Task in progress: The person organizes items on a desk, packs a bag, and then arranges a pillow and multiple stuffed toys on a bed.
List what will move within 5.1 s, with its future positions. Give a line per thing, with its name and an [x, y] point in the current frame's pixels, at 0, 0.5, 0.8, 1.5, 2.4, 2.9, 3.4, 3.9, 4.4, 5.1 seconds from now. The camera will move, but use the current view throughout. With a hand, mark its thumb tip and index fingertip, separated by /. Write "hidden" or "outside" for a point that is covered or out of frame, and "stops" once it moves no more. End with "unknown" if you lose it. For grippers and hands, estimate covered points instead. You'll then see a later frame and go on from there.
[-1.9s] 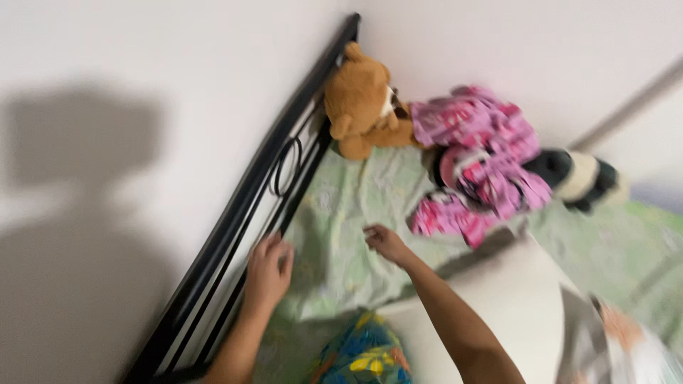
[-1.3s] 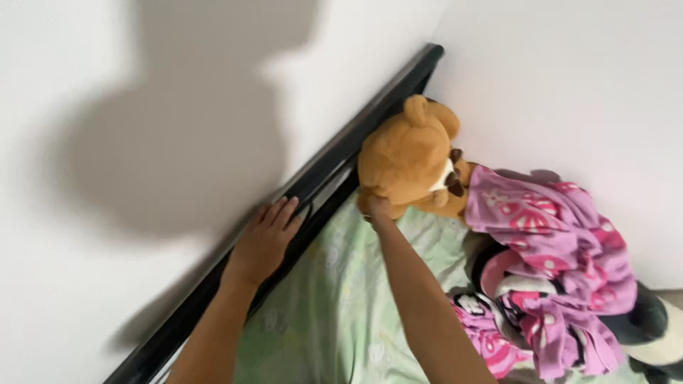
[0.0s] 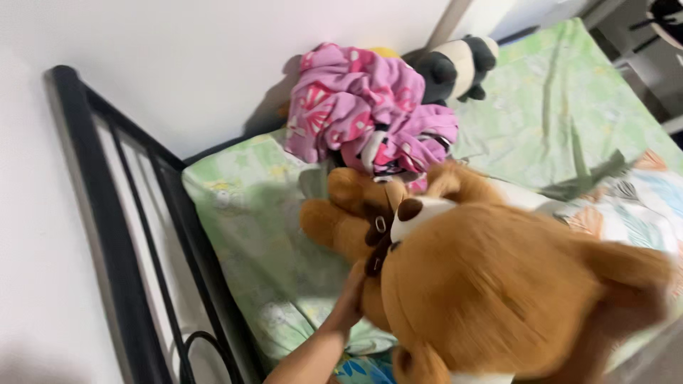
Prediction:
brown teddy bear: [459, 272] [476, 196] [443, 206] [397, 156] stops
green patterned bed sheet: [427, 192] [427, 192] [427, 192] [427, 192] [269, 214] [269, 201] [270, 206] [272, 209] [278, 201] [280, 207]
left hand: [367, 258]/[379, 258] [416, 204]/[409, 190] [369, 242]/[366, 233] [279, 221]/[259, 196] [256, 184]/[235, 172] [206, 170]/[193, 167] [208, 174]/[197, 171] [210, 165]/[198, 164] stops
right hand: [578, 280]/[584, 273] [499, 242]/[537, 234] [411, 247]/[427, 236] [344, 195]/[348, 191] [253, 140]/[256, 139] [232, 152]/[237, 151] [214, 170]/[224, 167] [220, 161]/[221, 163] [257, 149]/[266, 153] [268, 140]/[273, 141]

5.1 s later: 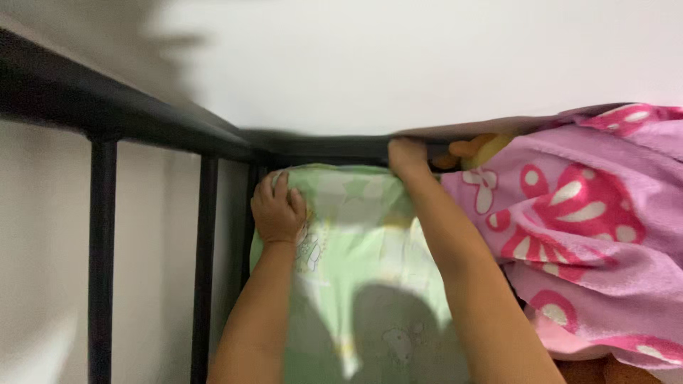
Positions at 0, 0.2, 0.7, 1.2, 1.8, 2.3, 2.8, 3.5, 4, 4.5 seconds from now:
pink patterned blanket: [582, 229] [582, 229] [582, 229] [582, 229] outside outside outside stops
pink and black heart pillow: hidden hidden hidden hidden [609, 302] outside outside stops
yellow duck plush: [477, 149] [477, 149] [477, 149] [477, 149] [477, 149] [477, 149] [477, 149] [497, 142] [457, 319] [457, 319]
green patterned bed sheet: [357, 272] [372, 269] [371, 269] [380, 265] [433, 288] stops
left hand: [292, 188]/[284, 172] [292, 184]/[283, 168] [292, 182]/[283, 167] [382, 192]/[355, 169] [359, 172]/[338, 170] [456, 297]/[444, 276] [441, 282]/[381, 227] [443, 278]/[382, 221] [446, 278]/[384, 218] [445, 283]/[382, 224]
right hand: [392, 152]/[397, 153] [413, 174]/[419, 173] [418, 144]/[423, 144] [406, 142]/[411, 145] [624, 245]/[626, 243] outside [514, 190]/[530, 158] [511, 158]/[526, 146] [541, 258]/[545, 245] [647, 197]/[680, 188]

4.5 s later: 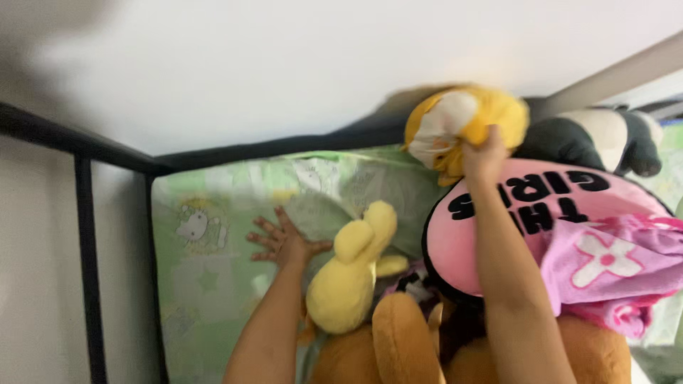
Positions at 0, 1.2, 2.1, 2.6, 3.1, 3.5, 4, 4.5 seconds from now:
pink patterned blanket: [608, 272] [608, 272] [608, 272] [608, 272] [608, 272] [608, 272] [586, 213] [394, 199]
pink and black heart pillow: [523, 219] [523, 219] [523, 219] [509, 221] [502, 157] stops
yellow duck plush: [350, 272] [598, 291] outside outside hidden hidden hidden hidden
orange and white hamster plush: [465, 128] outside outside hidden hidden hidden hidden hidden
green patterned bed sheet: [299, 240] [299, 240] [299, 240] [299, 240] [330, 227] [327, 221] [344, 228] [344, 228]
left hand: [333, 245]/[274, 207] outside [462, 322]/[456, 291] [347, 236]/[327, 199] [346, 202]/[323, 172] [332, 176]/[324, 162] [316, 178]/[309, 171] [313, 178]/[305, 173]
right hand: [466, 144]/[484, 132] outside [549, 285]/[552, 252] [421, 190]/[420, 174] [415, 149]/[412, 144] [414, 132]/[413, 128] [461, 190]/[476, 186] [452, 177]/[456, 168]

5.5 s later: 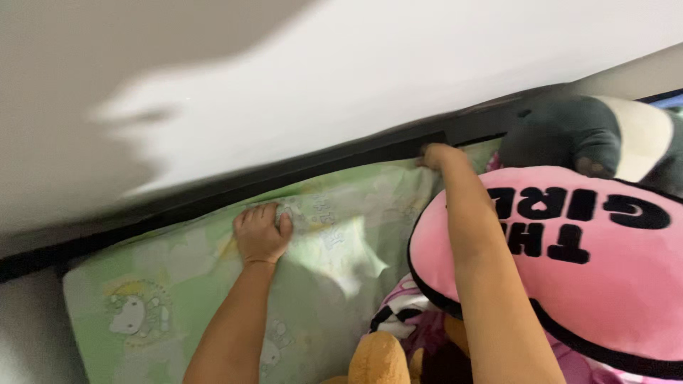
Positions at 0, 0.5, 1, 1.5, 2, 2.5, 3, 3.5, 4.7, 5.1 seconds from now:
brown teddy bear: [382, 363] [382, 363] [382, 363] [382, 363] [382, 363] [382, 363] [382, 363] [382, 363] [382, 363] outside
pink and black heart pillow: [560, 256] [560, 256] [560, 256] [560, 256] [560, 256] [560, 256] [560, 256] [560, 256] [639, 322] outside
green patterned bed sheet: [315, 277] [311, 276] [314, 273] [305, 291] [268, 296] [269, 282] [265, 291] [280, 284] [382, 375] [382, 375]
left hand: [283, 217]/[275, 208] [275, 214]/[266, 204] [275, 211]/[266, 202] [292, 204]/[284, 196] [155, 245]/[146, 238] [112, 243]/[92, 232] [103, 246]/[83, 232] [112, 245]/[90, 232] outside outside
right hand: [422, 153]/[426, 145] [407, 138]/[406, 134] [387, 155]/[397, 147] [301, 204]/[304, 202] [293, 196]/[291, 188] [206, 194]/[221, 189] [213, 198]/[227, 188] [322, 164]/[337, 144] outside outside

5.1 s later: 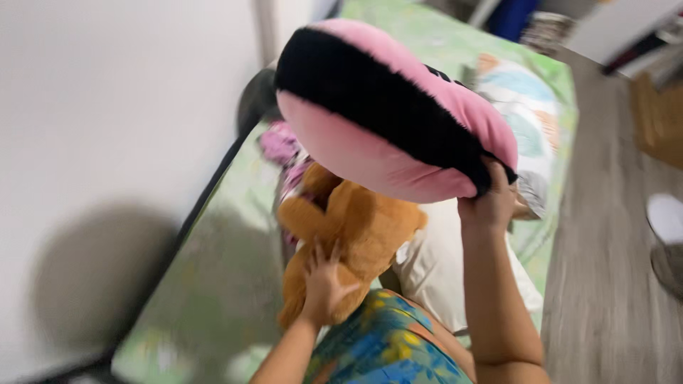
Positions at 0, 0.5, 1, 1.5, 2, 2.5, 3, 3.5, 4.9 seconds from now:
brown teddy bear: [341, 240] [354, 228] [344, 239] [324, 233] [227, 312] [212, 330] [172, 349] [163, 352] [163, 352]
pink and black heart pillow: [395, 112] [477, 99] [446, 87] [409, 118] [360, 172] [332, 186] [339, 189] [339, 230] [286, 383]
left hand: [360, 283]/[339, 236] [353, 272]/[332, 234] [306, 270]/[295, 279] [290, 264]/[274, 270] [167, 378]/outside outside outside outside outside
right hand: [488, 160]/[493, 149] [494, 150]/[498, 144] [457, 122]/[457, 115] [418, 140]/[418, 136] [399, 190]/[402, 186] [365, 217]/[365, 208] [375, 217]/[376, 210] [356, 189]/[373, 183] [334, 306]/[307, 283]

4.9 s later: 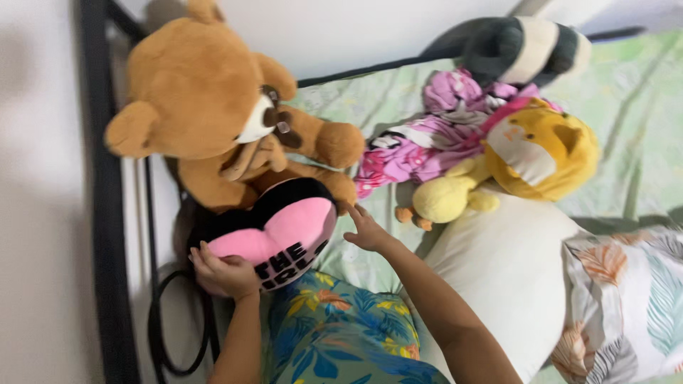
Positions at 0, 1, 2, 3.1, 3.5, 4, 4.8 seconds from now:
yellow duck plush: [448, 195] [448, 195] [448, 195] [437, 194] [432, 201] [438, 195] [314, 135]
orange and white hamster plush: [539, 151] [565, 167] [334, 141] [318, 125] stops
panda plush: [523, 50] [523, 50] [523, 50] [541, 49] [536, 53] [398, 57] [398, 53]
left hand: [227, 254]/[203, 245] [409, 252]/[407, 240] [355, 174]/[343, 146] [516, 70]/[529, 44] [506, 55]/[507, 55] [384, 97]/[381, 90] [321, 207]/[258, 145]
right hand: [346, 238]/[348, 202] [498, 178]/[510, 165] [377, 186]/[369, 163] [438, 178]/[474, 164] [436, 180]/[468, 165] [443, 174]/[478, 158] [322, 86]/[368, 35]

